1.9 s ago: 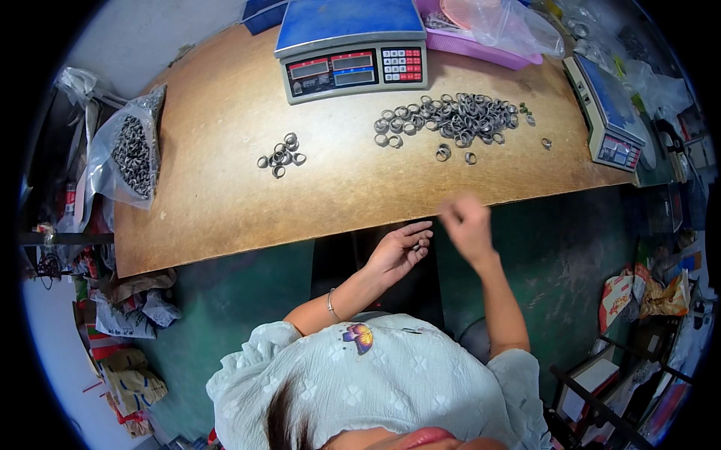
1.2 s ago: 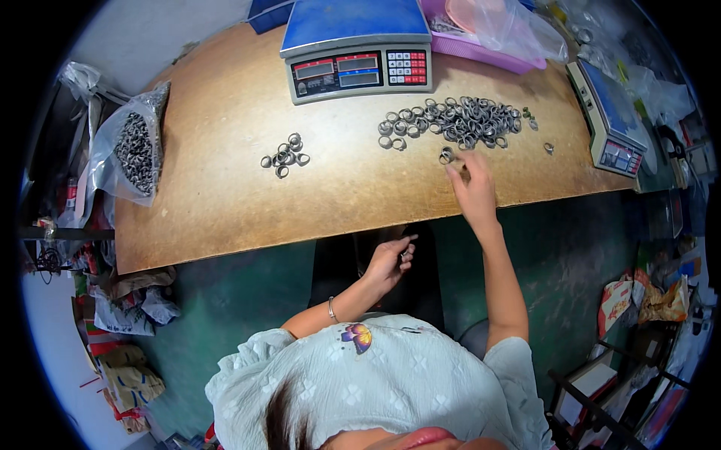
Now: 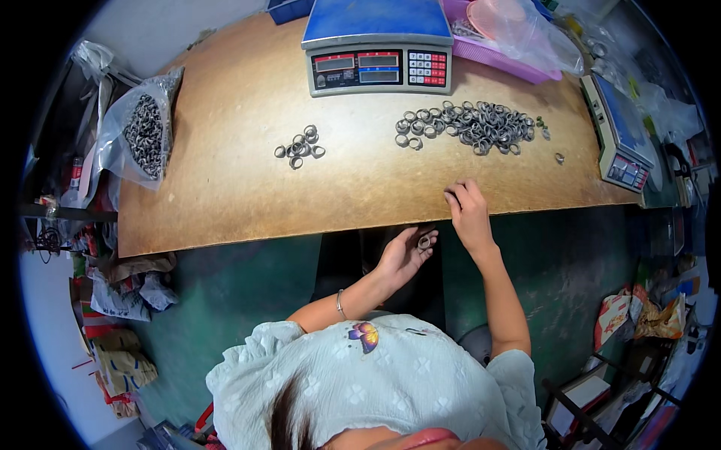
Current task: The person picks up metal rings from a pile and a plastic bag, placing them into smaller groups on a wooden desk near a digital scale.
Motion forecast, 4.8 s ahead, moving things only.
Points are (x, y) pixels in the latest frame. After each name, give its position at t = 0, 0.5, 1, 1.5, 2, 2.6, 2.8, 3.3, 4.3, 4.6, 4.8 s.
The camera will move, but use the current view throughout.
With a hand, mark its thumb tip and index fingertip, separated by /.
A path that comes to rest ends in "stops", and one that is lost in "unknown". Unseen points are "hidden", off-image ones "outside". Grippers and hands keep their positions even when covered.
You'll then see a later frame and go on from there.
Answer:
metal ring: (415, 143) (415, 143) (430, 177) hidden hidden hidden hidden hidden hidden hidden hidden
metal ring: (402, 139) (402, 139) (402, 139) (402, 139) (408, 243) hidden hidden hidden hidden hidden hidden
metal ring: (429, 132) (429, 132) (429, 132) (429, 132) (429, 132) (429, 132) (429, 132) (411, 226) (403, 247) hidden hidden
metal ring: (417, 127) (417, 127) (417, 127) (417, 127) (417, 127) (417, 127) (417, 127) (417, 127) (418, 176) (415, 243) hidden
left hand: (417, 228)/(431, 226) (410, 240)/(416, 240) (375, 234)/(377, 235) (411, 257)/(422, 245) (405, 230)/(414, 231) (378, 228)/(378, 227) (381, 230)/(380, 227) (405, 232)/(420, 229) (405, 234)/(419, 230) (409, 239)/(420, 238) (392, 234)/(400, 233)
right hand: (450, 195)/(450, 191) (426, 163)/(426, 154) (434, 184)/(434, 179) (416, 176)/(419, 165) (420, 230)/(418, 226) (437, 197)/(436, 195) (446, 176)/(445, 171) (417, 229)/(420, 223) (415, 180)/(418, 172) (416, 225)/(415, 216) (424, 137)/(429, 128)

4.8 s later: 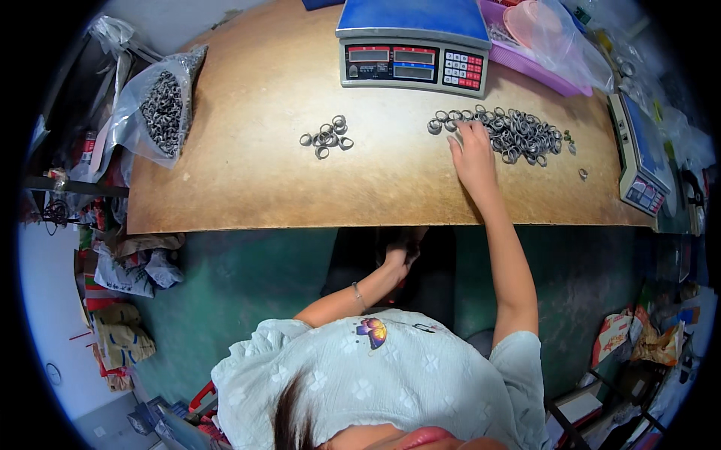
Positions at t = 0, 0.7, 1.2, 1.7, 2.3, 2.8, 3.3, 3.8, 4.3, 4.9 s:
metal ring: (434, 126) (434, 126) (431, 127) (415, 257) hidden hidden hidden hidden hidden hidden
left hand: (408, 232)/(416, 232) (430, 243)/(439, 242) (432, 250)/(442, 249) (409, 248)/(416, 242) (385, 246)/(379, 239) (370, 249)/(364, 239) (371, 237)/(367, 226) (430, 274)/(440, 266) (463, 137)/(458, 111) (465, 182)/(460, 147)
right hand: (450, 138)/(455, 130) (430, 153)/(433, 142) (427, 134)/(430, 128) (424, 254)/(425, 250) (396, 233)/(402, 219) (417, 239)/(424, 227) (409, 249)/(414, 242) (447, 260)/(444, 254) (486, 149)/(517, 133) (480, 162)/(484, 143)

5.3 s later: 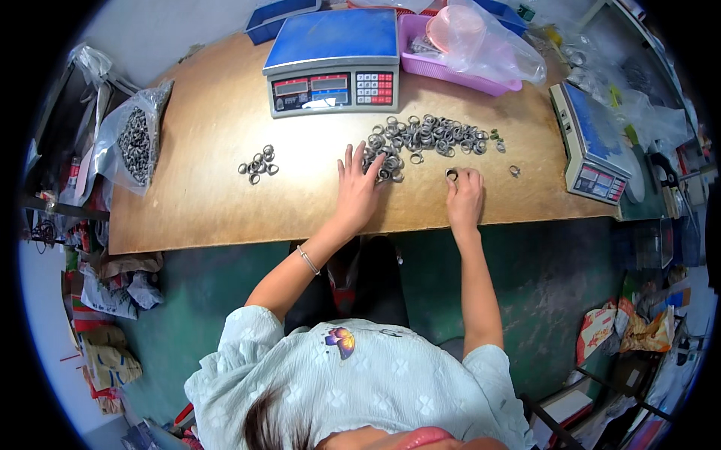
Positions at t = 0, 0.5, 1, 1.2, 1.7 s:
large pile of metal rings: (415, 139) (396, 147) stops
metal ring: (452, 175) (386, 238) hidden hidden hidden
left hand: (382, 183)/(383, 156) (376, 238)/(392, 242) (365, 247)/(379, 244) (369, 249)/(374, 248) (350, 239)/(370, 240)
right hand: (447, 182)/(455, 171) (394, 234)/(393, 221) (367, 259)/(368, 252) (388, 204)/(390, 197) (371, 235)/(369, 228)

